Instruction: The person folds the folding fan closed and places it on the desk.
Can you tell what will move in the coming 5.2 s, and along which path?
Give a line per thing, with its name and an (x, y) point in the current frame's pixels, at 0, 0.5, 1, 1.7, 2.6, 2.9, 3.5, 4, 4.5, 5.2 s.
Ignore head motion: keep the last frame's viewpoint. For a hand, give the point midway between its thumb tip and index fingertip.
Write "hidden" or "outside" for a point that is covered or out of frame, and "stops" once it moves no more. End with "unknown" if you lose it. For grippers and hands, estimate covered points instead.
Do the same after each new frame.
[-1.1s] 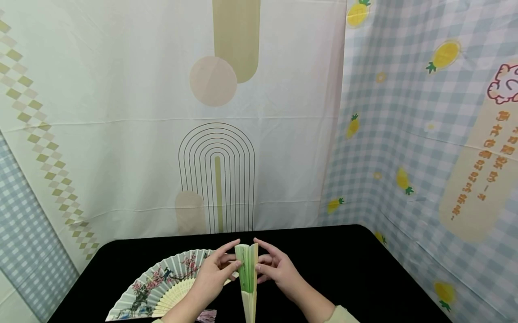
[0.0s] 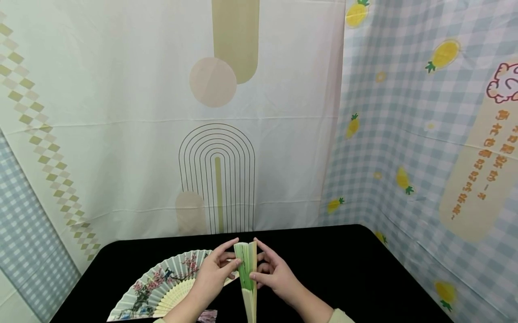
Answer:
green bamboo-print folding fan: (248, 281) (250, 281) (250, 281) (249, 281) (248, 278) (248, 277) (248, 276) (249, 277) (258, 280) (272, 281)
left hand: (242, 248) (243, 248) (244, 249) (244, 248) (241, 245) (240, 242) (239, 242) (242, 244) (247, 246) (262, 249)
right hand: (255, 255) (255, 256) (254, 257) (252, 259) (252, 263) (254, 269) (255, 280) (257, 282) (265, 282) (279, 282)

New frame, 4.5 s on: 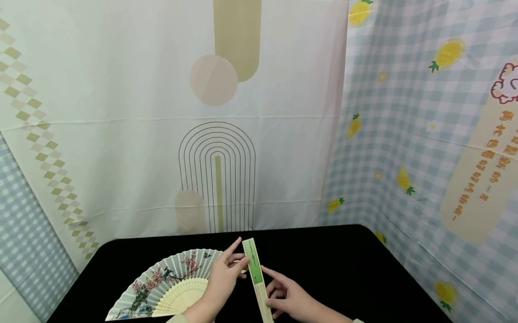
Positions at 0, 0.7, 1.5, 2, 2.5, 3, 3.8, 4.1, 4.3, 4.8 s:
green bamboo-print folding fan: (258, 280) (272, 281) (283, 277) stops
left hand: (247, 246) (262, 249) (273, 252) (275, 251) (275, 255) (275, 258) stops
right hand: (265, 282) (279, 282) (288, 276) (290, 272) (289, 272) (288, 274) stops

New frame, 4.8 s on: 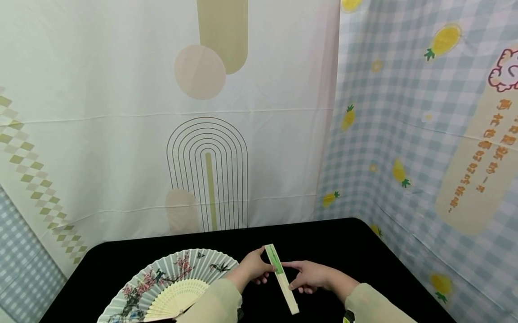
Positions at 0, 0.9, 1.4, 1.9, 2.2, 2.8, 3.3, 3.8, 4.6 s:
green bamboo-print folding fan: (281, 276) (283, 282) (281, 289) (275, 292) stops
left hand: (271, 257) (271, 257) (277, 263) (273, 269) (268, 270) (257, 274) (251, 277) (238, 270) (208, 270)
right hand: (286, 275) (288, 269) (287, 264) (284, 267) (280, 270) (275, 273) unknown

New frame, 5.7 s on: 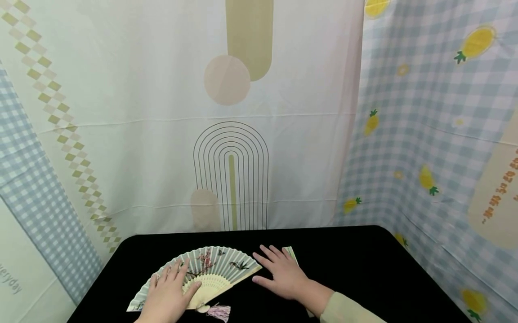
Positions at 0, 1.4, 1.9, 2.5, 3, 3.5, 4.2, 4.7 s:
left hand: (197, 271) (155, 288) (152, 293) (150, 295) stops

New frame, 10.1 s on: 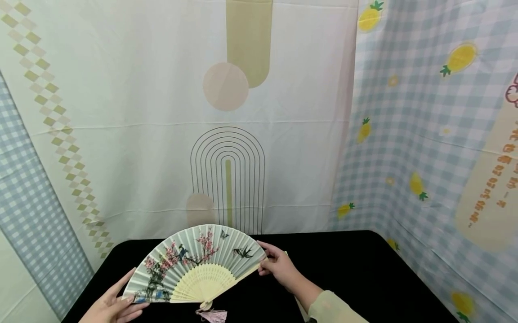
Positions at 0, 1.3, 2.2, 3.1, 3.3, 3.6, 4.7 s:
blossom-and-bird folding fan with tassel: (199, 264) (227, 254) stops
left hand: (134, 283) (162, 271) (162, 269) (164, 268) (163, 266) (163, 266) (167, 263)
right hand: (260, 252) (289, 249) (288, 244) stops

